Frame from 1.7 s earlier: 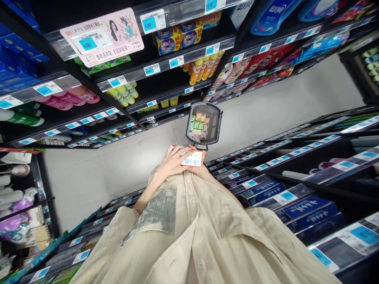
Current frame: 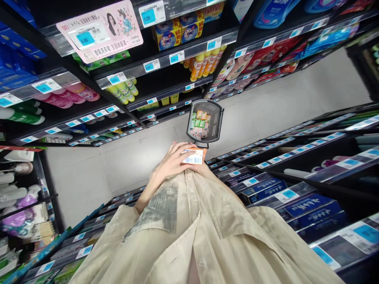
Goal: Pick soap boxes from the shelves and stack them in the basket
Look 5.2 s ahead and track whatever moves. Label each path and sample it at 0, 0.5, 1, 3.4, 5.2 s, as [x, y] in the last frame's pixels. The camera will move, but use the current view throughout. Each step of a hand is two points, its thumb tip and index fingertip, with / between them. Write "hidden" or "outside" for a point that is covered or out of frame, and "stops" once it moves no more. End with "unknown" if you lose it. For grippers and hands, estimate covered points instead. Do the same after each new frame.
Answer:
orange soap bar pack: [193, 156] [190, 158] [189, 157] [178, 154] [197, 134]
left hand: [192, 166]/[195, 154] outside outside [176, 161]/[181, 143] [193, 138]/[201, 126]

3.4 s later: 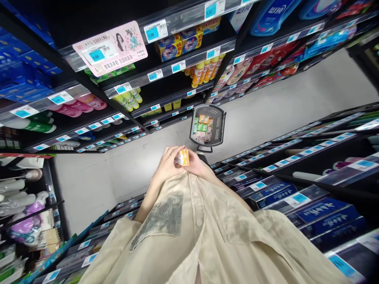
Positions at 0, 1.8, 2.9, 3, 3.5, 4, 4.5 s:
orange soap bar pack: [182, 158] [200, 138] [192, 29] outside outside outside outside
left hand: [180, 165]/[185, 147] [196, 142]/[204, 130] [194, 29]/[182, 27] outside outside outside outside

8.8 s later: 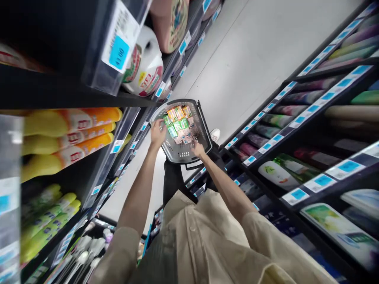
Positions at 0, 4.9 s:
right hand: [190, 148]/[191, 142] outside/[169, 258]

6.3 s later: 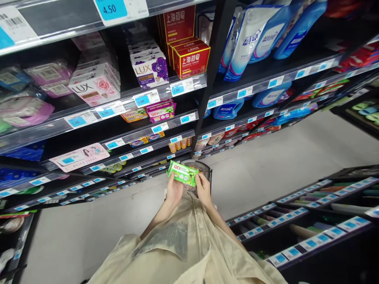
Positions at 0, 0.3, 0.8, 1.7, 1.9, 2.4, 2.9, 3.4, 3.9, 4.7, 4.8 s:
green soap bar pack: [183, 174] [185, 174] [188, 177] stops
left hand: [174, 170]/[178, 165] [176, 172]/[179, 168] [175, 173]/[175, 178] stops
right hand: [196, 175]/[194, 179] [200, 173]/[198, 175] [203, 173]/[200, 175] [206, 173]/[204, 178] stops

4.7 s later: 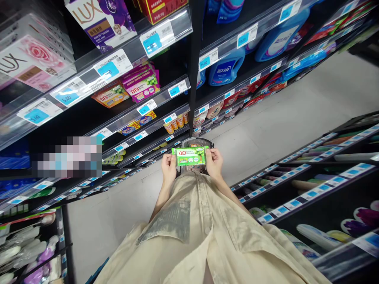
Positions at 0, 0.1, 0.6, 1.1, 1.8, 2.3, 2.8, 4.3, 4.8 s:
green soap bar pack: [190, 156] [190, 156] [190, 156] [190, 156] [191, 154] [186, 155] [172, 161] [171, 161] [180, 159]
right hand: [207, 150]/[207, 154] [207, 149]/[207, 154] [207, 149]/[207, 154] [207, 149]/[206, 154] [208, 150]/[207, 154] [191, 162]/[191, 163] [182, 170]/[169, 167] [183, 168]/[173, 163] [182, 168]/[183, 153]

